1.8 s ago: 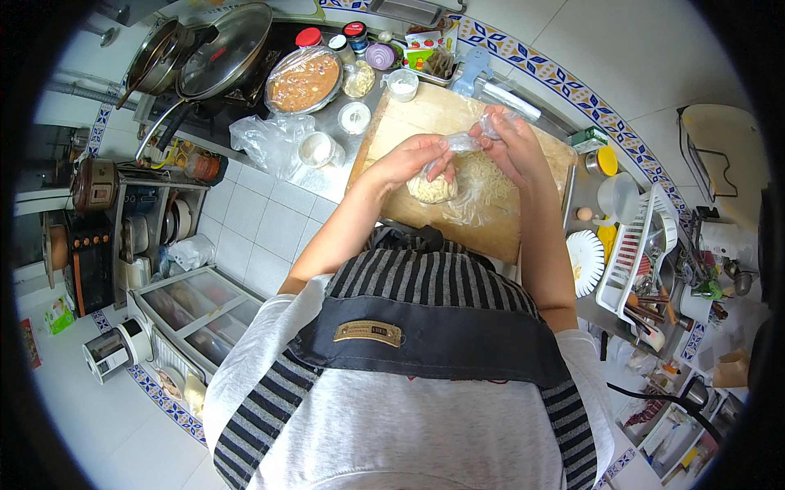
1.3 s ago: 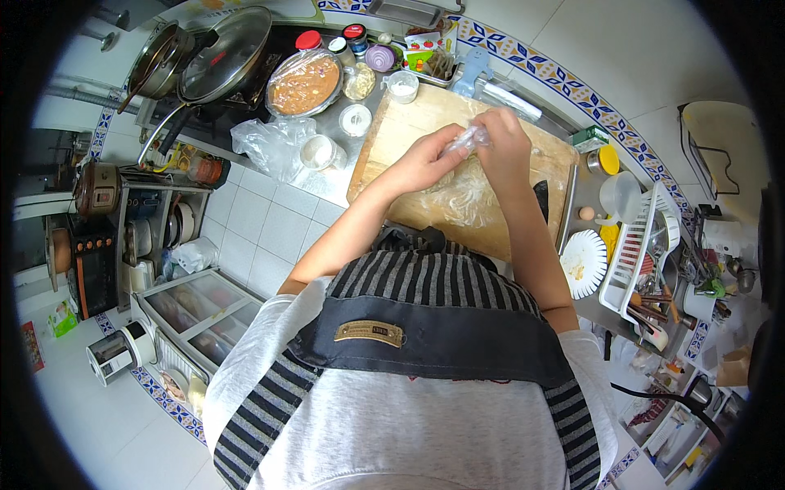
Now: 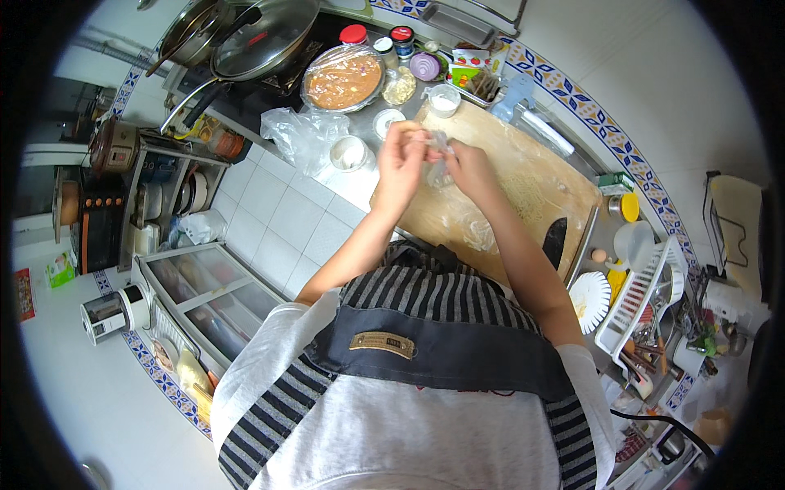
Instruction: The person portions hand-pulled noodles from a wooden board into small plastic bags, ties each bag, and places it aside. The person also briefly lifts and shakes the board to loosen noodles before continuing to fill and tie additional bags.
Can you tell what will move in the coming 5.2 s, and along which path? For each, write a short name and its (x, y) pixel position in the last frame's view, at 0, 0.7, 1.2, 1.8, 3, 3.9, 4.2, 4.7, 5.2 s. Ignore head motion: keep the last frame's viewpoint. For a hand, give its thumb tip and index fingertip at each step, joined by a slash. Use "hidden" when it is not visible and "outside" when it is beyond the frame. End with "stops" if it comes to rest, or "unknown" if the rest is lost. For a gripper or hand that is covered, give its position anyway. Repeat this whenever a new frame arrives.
clear plastic bag of noodles: (437, 167) (401, 92) stops
white roll of plastic bags: (546, 131) (546, 131) (540, 129) (506, 178) (431, 199) (537, 131) stops
clear plastic bag: hidden hidden hidden hidden (463, 211) (570, 228) (505, 186) (438, 200) (426, 199)
left hand: (422, 135)/(424, 131) (417, 178)/(413, 172) (437, 181)/(436, 169) (507, 170)/(511, 169) (436, 166)/(444, 172) (561, 173)/(558, 183) (491, 152)/(501, 161) (433, 169)/(445, 185) (424, 172)/(427, 184)
right hand: (444, 154)/(445, 154) (476, 131)/(475, 128) (550, 143)/(554, 137) (512, 174)/(490, 183) (481, 209)/(477, 214) (599, 213)/(570, 199) (554, 190)/(533, 187) (462, 199)/(459, 194) (455, 205)/(448, 208)

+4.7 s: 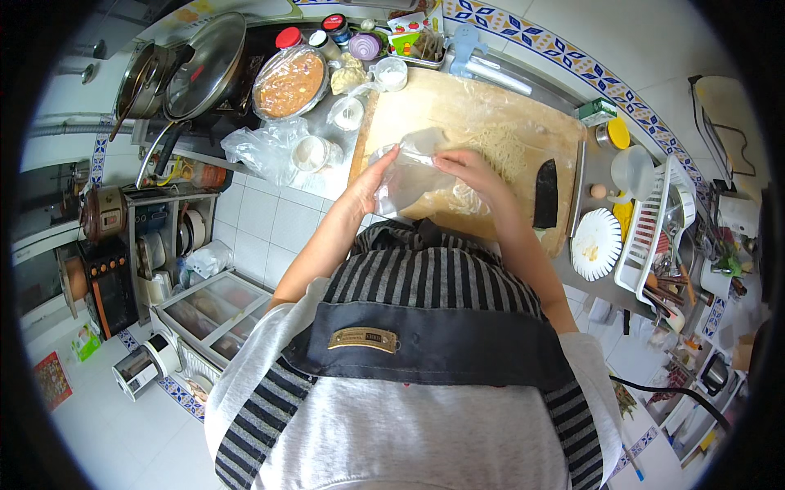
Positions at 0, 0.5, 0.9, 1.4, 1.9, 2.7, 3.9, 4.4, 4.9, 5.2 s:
clear plastic bag: (411, 174) (400, 176) (407, 176) (426, 163) (438, 166) (452, 165) (455, 181) (453, 172) stops
left hand: (396, 145)/(415, 157) (388, 151)/(397, 161) (394, 149)/(393, 153) (439, 173)/(435, 167) (439, 161)/(439, 160) (444, 163)/(442, 159) (442, 161)/(444, 163) stops
right hand: (434, 166)/(432, 162) (429, 174)/(425, 180) (437, 171)/(435, 180) (442, 164)/(443, 173) (453, 160)/(447, 166) (453, 165)/(452, 162) (458, 166)/(455, 164) stops

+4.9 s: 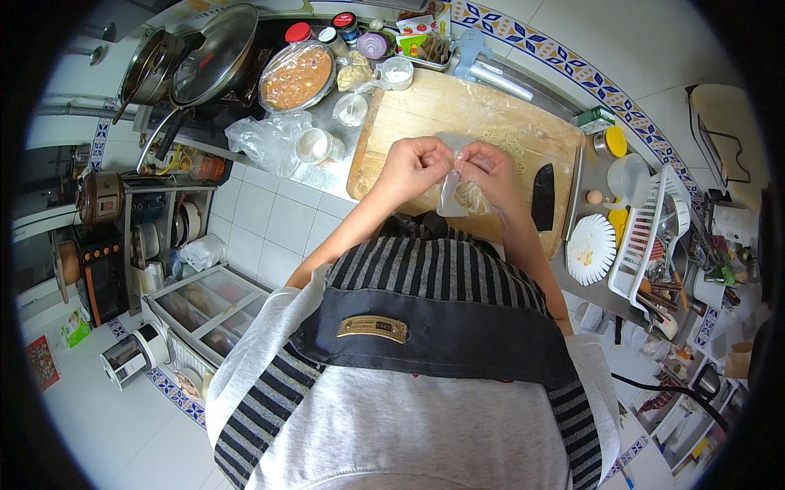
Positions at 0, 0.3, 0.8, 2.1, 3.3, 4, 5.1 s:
clear plastic bag: (459, 174) (457, 170) (416, 154) (418, 156) (433, 173) (429, 170) (413, 170)
bunch of raw noodles: (504, 148) (504, 148) (504, 148) (490, 150) (524, 127) (408, 149) (405, 166)
left hand: (448, 161)/(450, 163) (445, 157)/(448, 160) (387, 122)/(393, 126) (371, 160)/(367, 152) (392, 168)/(404, 156) (399, 180)/(392, 135) (389, 188)/(401, 134)
right hand: (457, 164)/(460, 162) (460, 166)/(461, 164) (474, 169)/(477, 163) (478, 161)/(484, 127) (552, 110)/(544, 106) (428, 132)/(421, 116) (424, 154)/(424, 140)

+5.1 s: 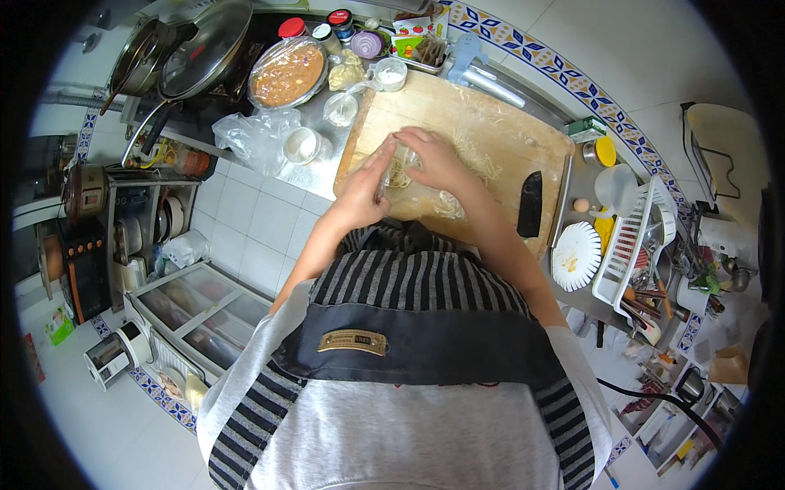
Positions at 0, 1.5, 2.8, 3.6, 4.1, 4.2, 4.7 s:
clear plastic bag: (402, 174) (407, 175) (384, 125) (439, 142) (426, 208) (434, 211) (416, 255)
bunch of raw noodles: (399, 173) (396, 172) (370, 141) (426, 155) (437, 201) (447, 205) (415, 260)
few loose noodle strands: (478, 159) (422, 144) hidden hidden hidden hidden hidden
left hand: (378, 192)/(392, 138) (379, 184)/(375, 133) (370, 156)/(343, 106) (400, 173)/(410, 98) (373, 249)/(366, 209) (377, 253)/(377, 236) (370, 277)/(375, 252)
right hand: (413, 158)/(414, 143) (480, 94)/(453, 68) (468, 150)/(487, 146) (475, 141)/(487, 125) (484, 162)/(477, 154) (489, 169)/(480, 158) (466, 218)/(457, 203)

